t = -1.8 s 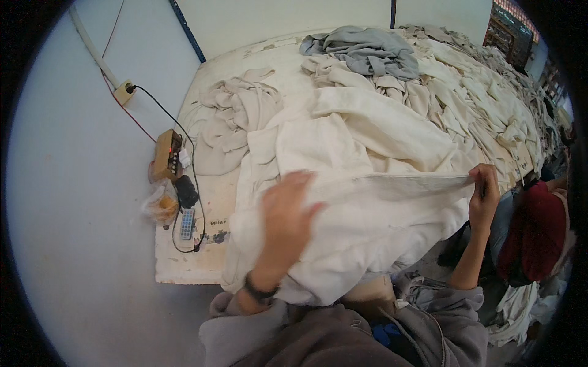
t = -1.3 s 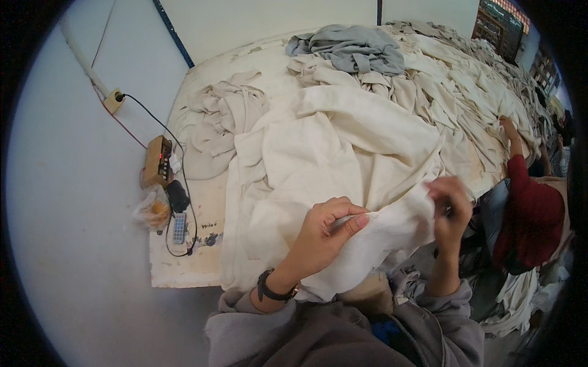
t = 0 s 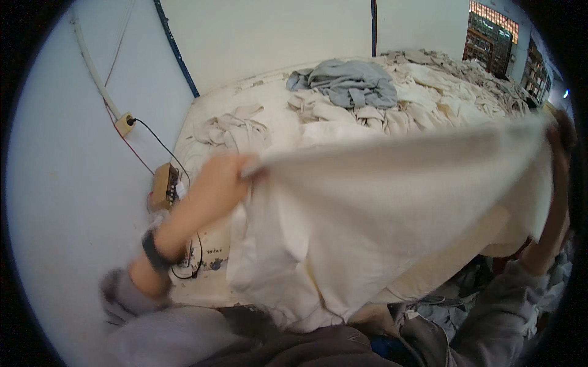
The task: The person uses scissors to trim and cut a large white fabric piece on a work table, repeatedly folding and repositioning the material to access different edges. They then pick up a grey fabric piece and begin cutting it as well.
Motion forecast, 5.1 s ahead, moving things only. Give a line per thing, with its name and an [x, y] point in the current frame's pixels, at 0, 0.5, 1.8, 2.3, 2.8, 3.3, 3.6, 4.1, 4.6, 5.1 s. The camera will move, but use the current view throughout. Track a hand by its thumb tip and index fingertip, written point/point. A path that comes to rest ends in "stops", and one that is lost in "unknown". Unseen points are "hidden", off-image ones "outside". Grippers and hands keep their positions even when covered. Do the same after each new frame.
large white fabric garment: [377, 211] [362, 102] [326, 198] [315, 201] [306, 199] [310, 204] [304, 212] [300, 217] [303, 214] [303, 213]
small black thread scissors: hidden hidden [395, 296] [367, 290] [360, 254] [342, 246] [339, 250] [310, 277] [328, 254] [328, 256]
left hand: [243, 172]/[245, 164] [167, 38]/[165, 32] [326, 269]/[331, 260] [281, 278]/[282, 260] [249, 271]/[238, 261] [296, 274]/[292, 272] [287, 274]/[286, 275] [289, 275]/[288, 276] [307, 273]/[300, 267] [282, 267]/[282, 268]

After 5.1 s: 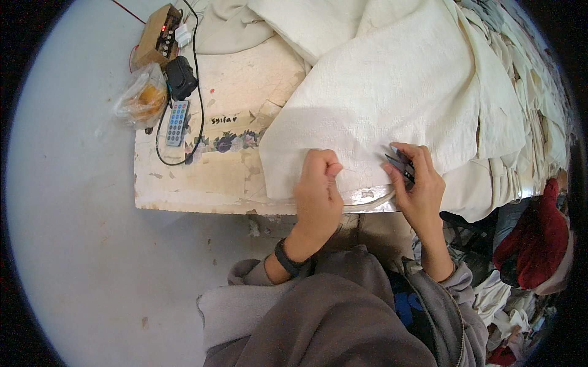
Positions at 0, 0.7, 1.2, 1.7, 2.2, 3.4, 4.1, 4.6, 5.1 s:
large white fabric garment: [386, 90] [396, 75] [413, 61] [427, 62] [430, 65] [439, 71] stops
small black thread scissors: [401, 165] [415, 180] [452, 171] [438, 217] [445, 238] [425, 231] [421, 227] [426, 227] [421, 229]
left hand: [333, 162]/[331, 163] [325, 180]/[333, 156] [331, 153]/[354, 162] [368, 195]/[373, 187] [383, 210]/[381, 211] [373, 202]/[358, 218] [369, 204]/[351, 214] [371, 207]/[353, 217] [381, 214]/[370, 220]
right hand: [390, 166]/[399, 148] [413, 184]/[405, 155] [429, 165]/[430, 150] [412, 203]/[415, 188] [423, 247]/[419, 237] [419, 239]/[433, 219] [415, 236]/[430, 220] [415, 235]/[431, 221] [417, 238]/[424, 221]

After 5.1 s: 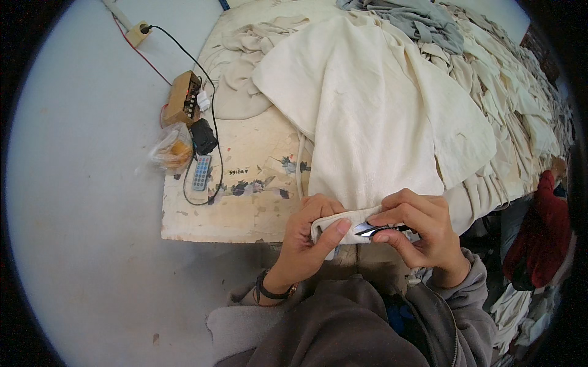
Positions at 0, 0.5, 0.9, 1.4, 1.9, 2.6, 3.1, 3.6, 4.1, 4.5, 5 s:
large white fabric garment: [370, 115] [371, 115] [372, 116] [373, 116] [373, 116] [374, 116] [375, 118] [374, 117] [376, 116] [375, 124] [375, 134]
small black thread scissors: [378, 229] [396, 224] [424, 221] [400, 210] [387, 218] [413, 232] [398, 218] [376, 223] [400, 233] [416, 225] [439, 218]
left hand: [345, 222]/[339, 228] [344, 222]/[338, 228] [357, 225]/[338, 230] [348, 217]/[321, 229] [348, 220]/[325, 228] [346, 215]/[325, 225] [347, 214]/[326, 224] [349, 213]/[327, 224] [351, 215]/[329, 223] [328, 241]/[325, 249] [244, 233]/[247, 233]
right hand: [377, 237]/[378, 222] [385, 237]/[390, 218] [399, 228]/[397, 217] [390, 218]/[396, 197] [389, 230]/[386, 215] [384, 243]/[391, 223] [386, 233]/[393, 211] [376, 230]/[380, 216] [377, 241]/[377, 226] [409, 213]/[407, 199] [431, 209]/[436, 198]

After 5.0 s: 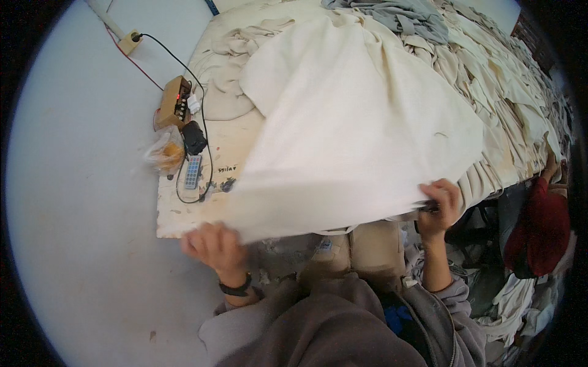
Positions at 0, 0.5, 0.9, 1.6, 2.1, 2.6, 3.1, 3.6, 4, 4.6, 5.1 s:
large white fabric garment: [354, 124] [352, 128] [361, 135] [361, 137] [359, 137] [357, 134] [357, 134] [357, 135] stops
small black thread scissors: [428, 206] [407, 227] [421, 235] [396, 223] [408, 221] [401, 224] [398, 223] [423, 219] [400, 222] [431, 210] [403, 216]
left hand: [231, 226]/[233, 225] [370, 226]/[378, 205] [365, 217]/[375, 215] [366, 223]/[375, 222] [364, 224]/[373, 224] [366, 227]/[366, 225] [368, 228]/[369, 226] [371, 232]/[380, 228] [367, 230]/[377, 227] [382, 283]/[388, 276] [365, 236]/[368, 233]
right hand: [420, 198]/[423, 186] [400, 216]/[398, 207] [422, 235]/[411, 222] [401, 219]/[390, 222] [388, 217]/[384, 218] [386, 226]/[388, 206] [385, 227]/[389, 212] [402, 216]/[401, 213] [399, 224]/[397, 211] [414, 205]/[420, 194] [391, 213]/[398, 208]

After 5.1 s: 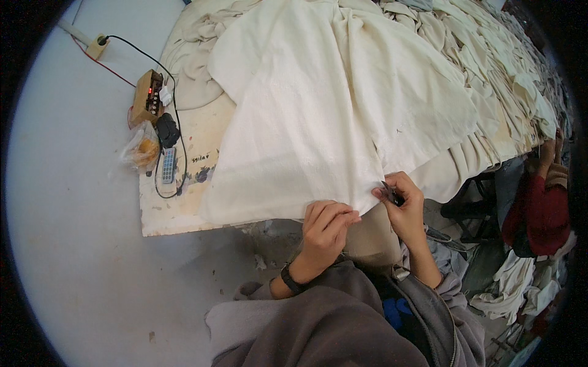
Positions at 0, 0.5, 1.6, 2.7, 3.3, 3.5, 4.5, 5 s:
large white fabric garment: [333, 112] [334, 112] [328, 110] [328, 106] [325, 99] stops
small black thread scissors: [391, 194] [384, 211] [363, 203] [426, 177] [360, 199] [383, 196] [357, 193] [400, 179]
left hand: [350, 218]/[353, 215] [353, 208]/[355, 201] [339, 206]/[339, 202] [335, 202]/[333, 187] [325, 190]/[325, 185] [319, 188]/[325, 194] [300, 191]/[309, 198] [300, 190]/[306, 201]
right hand: [378, 191]/[385, 185] [385, 206]/[377, 188] [362, 210]/[362, 196] [397, 174]/[399, 160] [350, 197]/[339, 183] [354, 193]/[352, 192] [352, 204]/[353, 180] [371, 178]/[373, 169]

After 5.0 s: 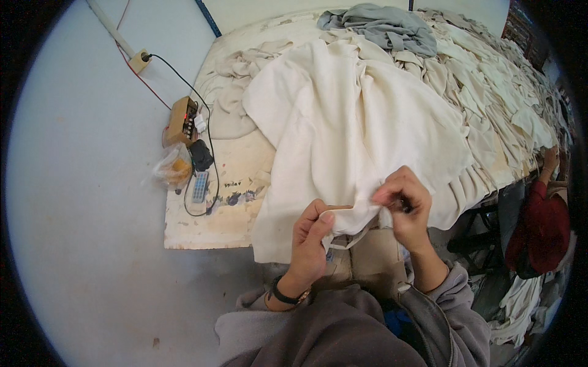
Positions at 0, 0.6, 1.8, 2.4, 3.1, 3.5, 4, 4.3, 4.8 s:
large white fabric garment: [346, 143] [345, 143] [347, 148] [348, 146] [349, 144] [330, 158] [337, 145] [334, 144] [334, 154]
small black thread scissors: [403, 203] [392, 208] [396, 219] [379, 223] [461, 197] [402, 273] [443, 191] [420, 199] [416, 234]
left hand: [326, 211]/[330, 220] [345, 217]/[343, 212] [330, 236]/[326, 235] unknown
right hand: [381, 203]/[383, 196] [369, 205]/[367, 191] [385, 222]/[385, 205] [371, 224]/[370, 214] [447, 186]/[455, 176] [406, 276]/[397, 270] [438, 195]/[433, 172] [419, 199]/[419, 178] [403, 240]/[403, 219]

